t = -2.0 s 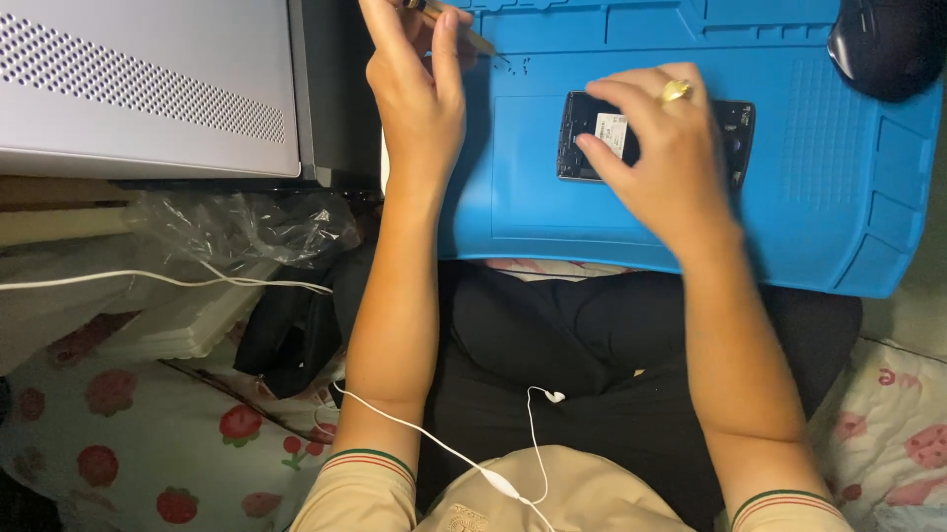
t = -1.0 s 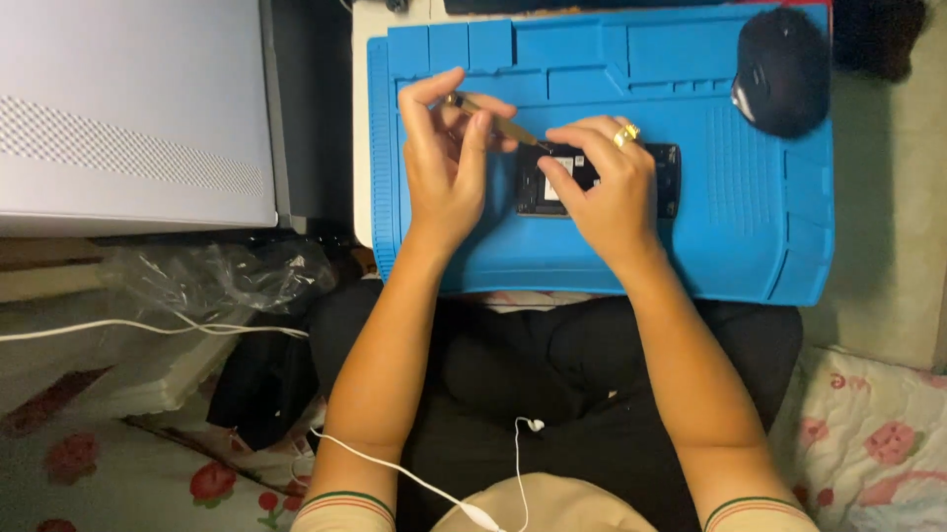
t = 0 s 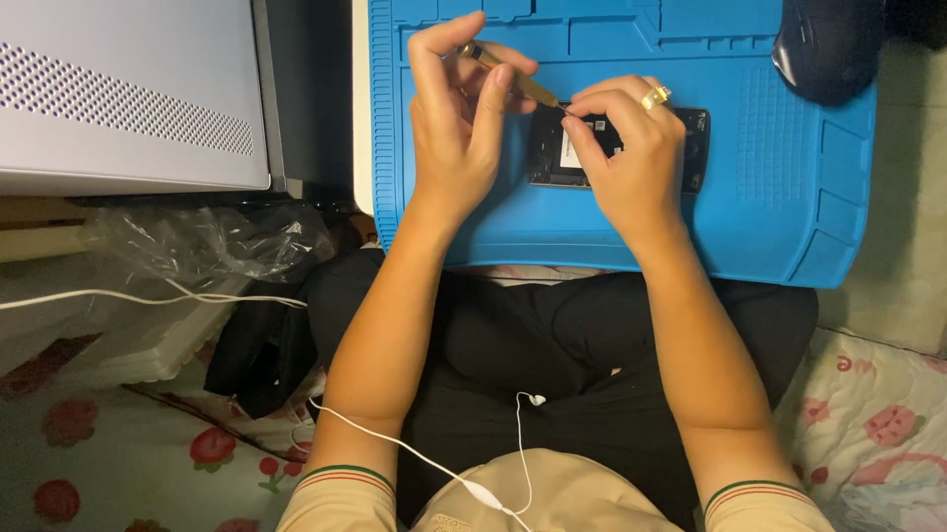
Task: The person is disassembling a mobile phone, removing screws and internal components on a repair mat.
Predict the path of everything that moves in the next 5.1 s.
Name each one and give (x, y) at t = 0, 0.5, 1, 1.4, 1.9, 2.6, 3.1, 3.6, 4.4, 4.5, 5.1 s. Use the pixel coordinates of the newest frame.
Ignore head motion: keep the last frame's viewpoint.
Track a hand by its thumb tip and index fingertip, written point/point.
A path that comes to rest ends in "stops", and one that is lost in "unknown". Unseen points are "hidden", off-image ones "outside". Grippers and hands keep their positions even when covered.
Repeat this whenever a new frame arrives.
gold precision screwdriver: (515, 78) (510, 79) (520, 73) (532, 81) (538, 72) hidden hidden (402, 36) (489, 60) (497, 67) (510, 72)
left hand: (505, 70)/(481, 27) (515, 83)/(486, 43) (520, 79)/(504, 36) (531, 76)/(519, 36) (550, 65)/(550, 25) (549, 67)/(567, 40) (556, 77)/(571, 61) (382, 12)/(365, 10) (465, 38)/(443, 22) (474, 49)/(452, 31) (491, 53)/(471, 24)
right hand: (568, 110)/(576, 115) (551, 126)/(559, 100) (555, 120)/(556, 106) (556, 121)/(556, 103) (556, 124)/(552, 110) (554, 125)/(551, 113) (555, 122)/(557, 114) (553, 128)/(540, 106) (555, 123)/(564, 103) (553, 122)/(565, 107) (561, 114)/(571, 119)

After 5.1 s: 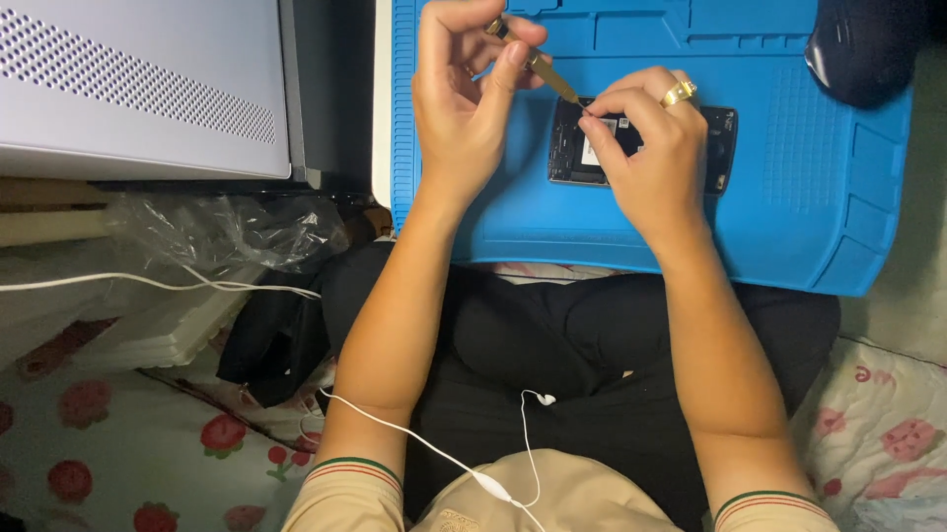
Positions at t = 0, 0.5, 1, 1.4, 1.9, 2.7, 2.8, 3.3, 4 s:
black mobile phone: (642, 145) (640, 144) (649, 126) (650, 126) (658, 124) (658, 124) (658, 125) (645, 131) (645, 131)
gold precision screwdriver: (537, 65) (526, 73) (540, 109) (551, 110) hidden hidden hidden (461, 43) (475, 31)
left hand: (519, 46)/(500, 15) (505, 54)/(492, 43) (534, 85)/(536, 70) (547, 93)/(547, 79) (598, 107)/(605, 79) (597, 107)/(613, 101) (605, 112)/(613, 96) (445, 18)/(439, 6) (455, 6)/outside
right hand: (585, 110)/(595, 116) (557, 192)/(578, 92) (589, 155)/(608, 86) (589, 156)/(609, 87) (582, 148)/(602, 90) (587, 142)/(604, 86) (587, 142)/(605, 87) (573, 162)/(588, 98) (579, 122)/(593, 90)

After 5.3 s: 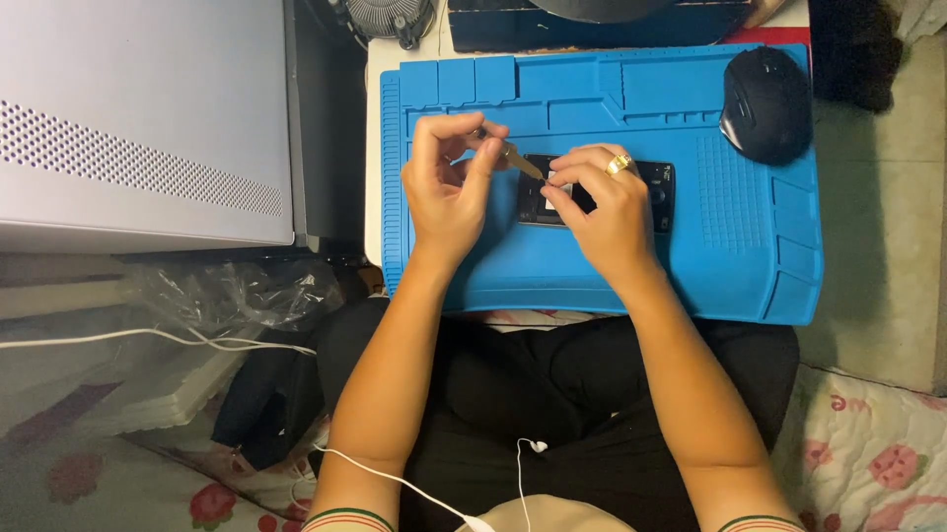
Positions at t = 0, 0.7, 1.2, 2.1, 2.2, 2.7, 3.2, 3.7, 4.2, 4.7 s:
gold precision screwdriver: (509, 155) (514, 158) (513, 159) (518, 158) (519, 158) (532, 155) (546, 153) (545, 152) (544, 151) (528, 140)
left hand: (494, 139)/(480, 118) (498, 145)/(487, 125) (502, 147)/(487, 125) (509, 152)/(509, 139) (511, 153)/(510, 141) (550, 141)/(560, 129) (548, 139)/(564, 119) (555, 148)/(568, 129) (563, 154)/(571, 129) (537, 153)/(536, 104)
right hand: (545, 183)/(554, 187) (544, 182)/(555, 188) (544, 182)/(556, 188) (537, 230)/(565, 154) (536, 229)/(564, 153) (539, 224)/(560, 155) (535, 218)/(558, 181) (532, 215)/(561, 183) (533, 220)/(561, 183) (538, 220)/(553, 178)

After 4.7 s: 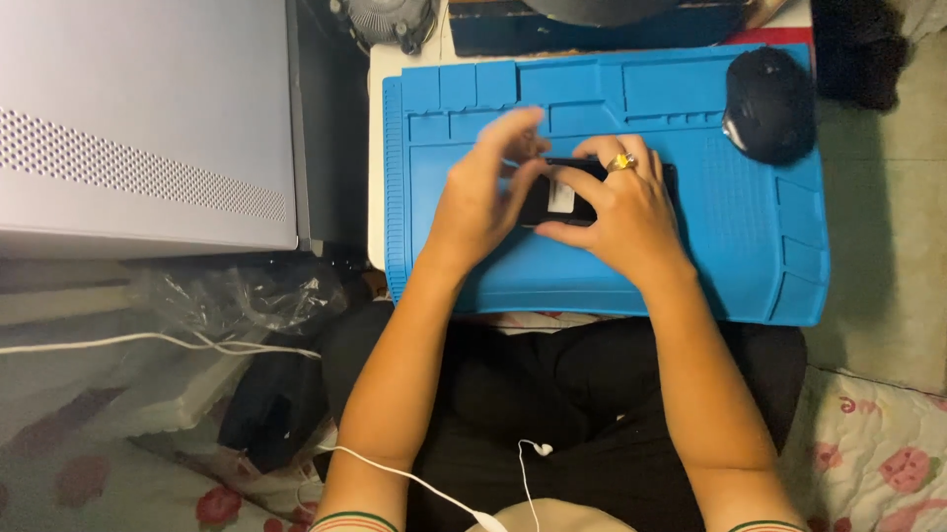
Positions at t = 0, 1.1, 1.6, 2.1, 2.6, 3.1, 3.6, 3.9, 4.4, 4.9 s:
black mobile phone: (599, 195) (595, 195) (601, 196) (601, 196) (601, 196) (602, 196) (572, 196) (562, 196) stops
gold precision screwdriver: (530, 145) (431, 121) (504, 146) (514, 152) (523, 156) (518, 155) (590, 173) (600, 174) (600, 176) hidden
left hand: (538, 158)/(537, 109) (437, 121)/(409, 101) (507, 147)/(478, 110) (516, 153)/(490, 109) (524, 159)/(503, 114) (522, 160)/(493, 117) (598, 190)/(581, 142) (603, 189)/(596, 145) (600, 190)/(599, 149) (626, 183)/(657, 161)
right hand: (540, 224)/(555, 182) (534, 219)/(551, 179) (546, 187)/(558, 174) (553, 178)/(563, 183) (553, 180)/(567, 186) (619, 236)/(637, 151) (625, 242)/(623, 168) (615, 238)/(617, 167) (615, 238)/(614, 166) (613, 229)/(627, 194)

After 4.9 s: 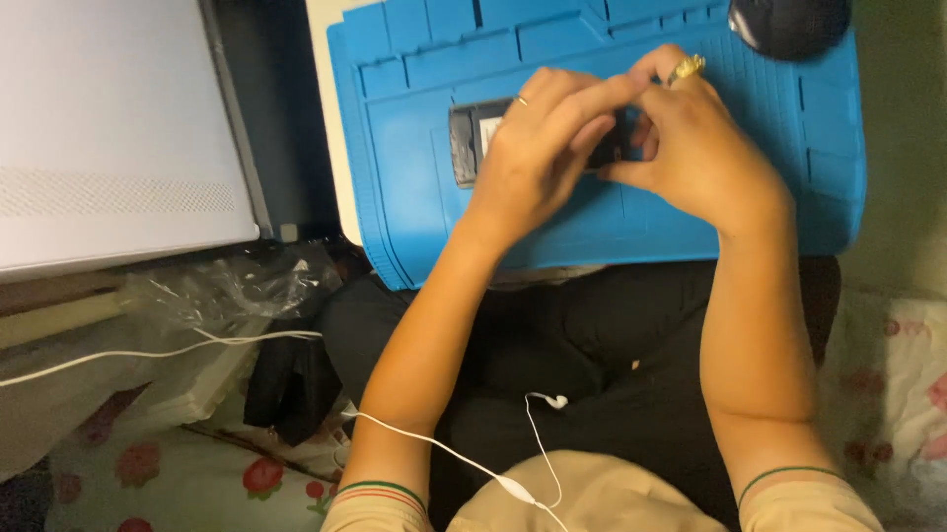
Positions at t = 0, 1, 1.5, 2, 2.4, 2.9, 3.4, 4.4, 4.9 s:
left hand: (601, 116)/(633, 82) (623, 126)/(643, 72) (621, 129)/(637, 73) (618, 126)/(634, 75) (603, 119)/(640, 85) (604, 119)/(630, 78) (604, 119)/(631, 75) (383, 69)/(348, 64) (383, 68)/(325, 45)
right hand: (605, 168)/(617, 124) (600, 164)/(618, 124) (606, 166)/(607, 111) (598, 168)/(613, 124) (596, 166)/(615, 128) (594, 166)/(609, 122) (591, 168)/(607, 116) (539, 147)/(555, 90) (521, 192)/(519, 119)

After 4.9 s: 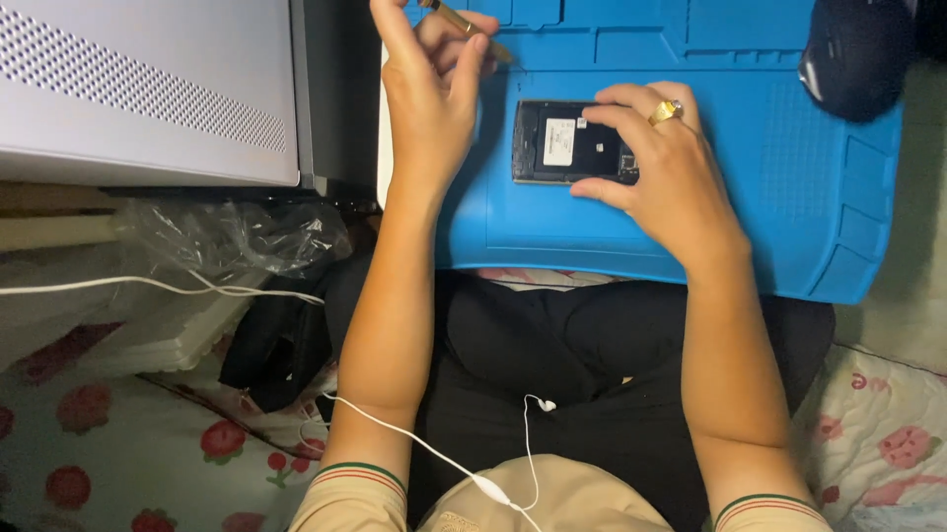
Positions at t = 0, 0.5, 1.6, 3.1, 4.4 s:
black mobile phone: (604, 145) (621, 155) stops
gold precision screwdriver: (469, 28) (512, 40) (563, 74) (526, 92) (546, 83)
left hand: (477, 35)/outside (518, 44)/outside (564, 77)/(537, 20) (528, 84)/(516, 63) (561, 80)/(562, 65)
right hand: (574, 191)/(591, 118) (591, 191)/(611, 110) (595, 122)/(609, 122) (545, 184)/(574, 125) (547, 184)/(571, 129)

